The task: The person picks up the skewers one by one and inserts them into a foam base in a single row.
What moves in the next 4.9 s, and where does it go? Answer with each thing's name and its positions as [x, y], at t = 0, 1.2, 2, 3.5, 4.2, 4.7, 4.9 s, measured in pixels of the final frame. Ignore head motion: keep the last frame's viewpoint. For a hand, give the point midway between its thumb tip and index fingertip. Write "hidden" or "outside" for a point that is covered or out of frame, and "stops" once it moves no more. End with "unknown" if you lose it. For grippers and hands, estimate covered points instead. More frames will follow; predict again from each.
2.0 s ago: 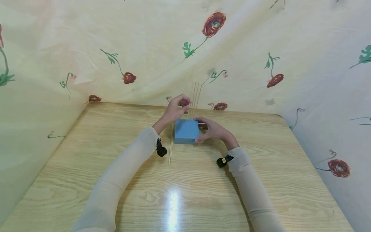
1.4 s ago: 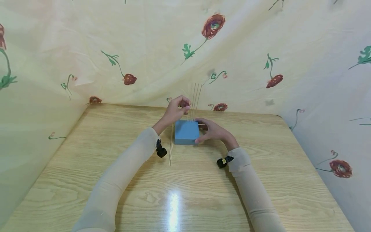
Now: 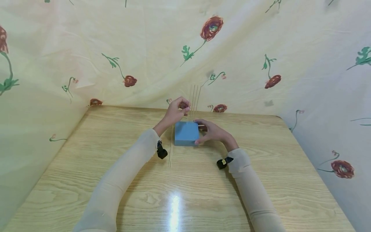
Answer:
left hand: [196, 107] [196, 106] [188, 112] [179, 134] stops

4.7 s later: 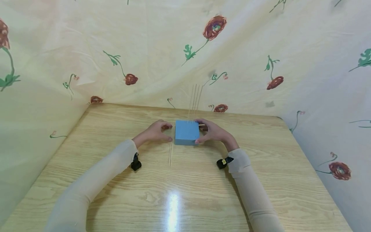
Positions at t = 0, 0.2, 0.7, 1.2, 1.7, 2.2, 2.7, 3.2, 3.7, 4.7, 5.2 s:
thin wooden skewer: [170, 144] [171, 143] [169, 142] [162, 141] [158, 140] [153, 139] stops
left hand: [178, 133] [179, 133] [177, 133] [172, 132] [168, 133] [165, 134] [161, 135] stops

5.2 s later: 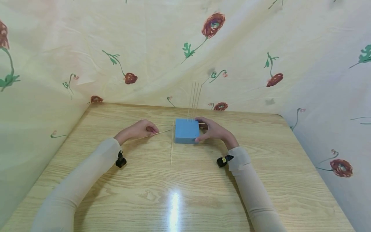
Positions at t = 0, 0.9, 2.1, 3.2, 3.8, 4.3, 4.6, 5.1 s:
thin wooden skewer: [152, 135] [155, 129] [158, 121] [158, 117] [167, 113] [171, 111] [174, 109] [177, 105]
left hand: [162, 134] [164, 129] [167, 119] [169, 115] [177, 109] [180, 106] [181, 104] [185, 100]

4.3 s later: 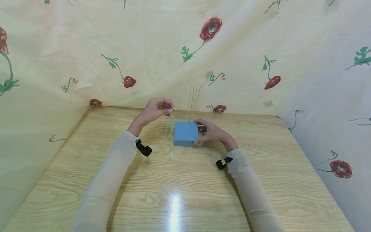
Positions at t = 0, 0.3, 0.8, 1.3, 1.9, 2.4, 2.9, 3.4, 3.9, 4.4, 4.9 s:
thin wooden skewer: [170, 114] [172, 112] [176, 108] [180, 106] [181, 106] [182, 105] [182, 105] stops
left hand: [179, 109] [180, 106] [183, 103] [187, 100] [188, 102] [187, 101] [188, 102] [189, 102] stops

